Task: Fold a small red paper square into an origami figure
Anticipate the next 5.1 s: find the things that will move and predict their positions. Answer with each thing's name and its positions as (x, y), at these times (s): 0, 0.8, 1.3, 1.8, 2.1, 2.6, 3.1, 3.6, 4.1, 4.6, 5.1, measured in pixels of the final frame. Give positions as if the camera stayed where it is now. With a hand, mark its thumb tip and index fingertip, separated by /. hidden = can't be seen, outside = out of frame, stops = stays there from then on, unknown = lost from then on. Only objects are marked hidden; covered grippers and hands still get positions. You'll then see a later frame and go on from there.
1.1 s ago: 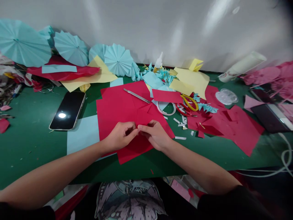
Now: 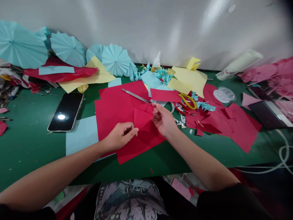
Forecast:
small red origami paper: (143, 118) (141, 117) (136, 125) (134, 121) (131, 121) (135, 128) (135, 117) (136, 114) (137, 115) (138, 121) (139, 123)
left hand: (138, 129)/(133, 137) (137, 127)/(133, 136) (137, 123)/(131, 132) (128, 115)/(127, 130) (122, 111)/(125, 128) (130, 118)/(126, 135) (123, 114)/(126, 117) (129, 121)/(132, 112) (131, 125)/(134, 120) (133, 127)/(134, 128) (134, 133)/(134, 132)
right hand: (156, 103)/(154, 106) (146, 112)/(152, 123) (139, 121)/(146, 130) (133, 132)/(137, 138) (133, 132)/(137, 140) (137, 123)/(143, 129) (144, 112)/(147, 126) (144, 113)/(143, 124) (144, 116)/(142, 118) (142, 119)/(137, 115) (140, 126)/(138, 113)

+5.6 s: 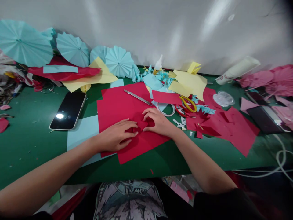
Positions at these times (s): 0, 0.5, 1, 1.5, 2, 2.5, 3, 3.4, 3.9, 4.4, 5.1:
left hand: (131, 139)/(139, 136) (128, 146)/(138, 136) (128, 147)/(140, 133) (133, 148)/(140, 137) (133, 148)/(138, 141) (134, 146)/(143, 132) (133, 145)/(142, 135) (130, 146)/(142, 142) (129, 147)/(143, 139) (128, 149)/(142, 144) (130, 151)/(143, 138)
right hand: (142, 130)/(144, 123) (143, 129)/(146, 124) (143, 128)/(146, 126) (143, 127)/(146, 126) (142, 123)/(144, 125) (140, 123)/(144, 124) stops

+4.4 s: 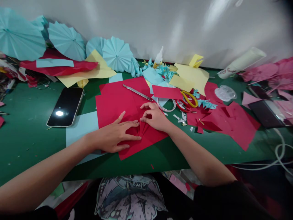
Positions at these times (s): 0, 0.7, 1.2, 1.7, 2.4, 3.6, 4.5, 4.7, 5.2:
left hand: (128, 145)/(142, 140) (131, 147)/(143, 134) (132, 147)/(144, 135) (132, 147)/(144, 136) (133, 147)/(144, 137) (134, 149)/(143, 134) (133, 150)/(143, 137) stops
right hand: (140, 119)/(144, 121) (139, 119)/(144, 120) (139, 119)/(144, 119) (139, 119)/(144, 119) (145, 117)/(147, 118) (141, 123)/(145, 119) (139, 132)/(142, 115) (139, 132)/(142, 115) (146, 116)/(148, 108)

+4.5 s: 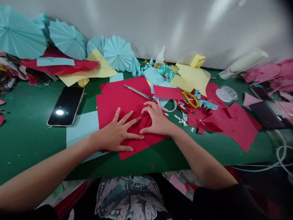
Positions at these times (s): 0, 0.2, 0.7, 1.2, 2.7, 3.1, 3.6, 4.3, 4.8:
left hand: (134, 150)/(143, 137) (133, 150)/(144, 138) (134, 150)/(144, 138) (134, 150)/(144, 138) (131, 144)/(142, 137) (132, 143)/(139, 137) (133, 142)/(141, 136) (131, 141)/(139, 138) (131, 143)/(138, 139)
right hand: (140, 131)/(143, 114) (140, 132)/(143, 115) (147, 116)/(149, 108) (139, 133)/(140, 112) (142, 126)/(140, 126) (143, 130)/(146, 128) (145, 128)/(145, 131) (147, 132)/(143, 134) (147, 133)/(144, 134)

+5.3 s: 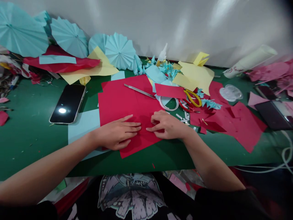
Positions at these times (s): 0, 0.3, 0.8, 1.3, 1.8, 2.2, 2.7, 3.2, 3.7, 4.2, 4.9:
left hand: (131, 140)/(139, 137) (131, 140)/(139, 137) (131, 140)/(139, 137) (134, 140)/(140, 135) (138, 139)/(142, 134) (139, 138)/(142, 134) (140, 138)/(143, 127) (141, 139)/(143, 128) (141, 140)/(143, 129) (140, 139)/(141, 133) (139, 138)/(140, 136)
right hand: (153, 131)/(147, 132) (156, 129)/(154, 131) (147, 130)/(151, 124) (150, 129)/(153, 122) (149, 126)/(151, 121) (145, 118)/(147, 122) (140, 114)/(142, 118) (142, 114)/(144, 116) (140, 118)/(145, 119) (143, 117)/(148, 118) (143, 117)/(147, 118)

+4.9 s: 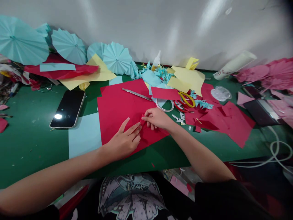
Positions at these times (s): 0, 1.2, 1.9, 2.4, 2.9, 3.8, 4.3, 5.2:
right hand: (142, 118)/(145, 120) (141, 118)/(145, 120) (142, 118)/(144, 120) (139, 123)/(146, 118) (143, 117)/(152, 116) (140, 114)/(148, 111) (140, 122)/(147, 116) (143, 124)/(142, 122)

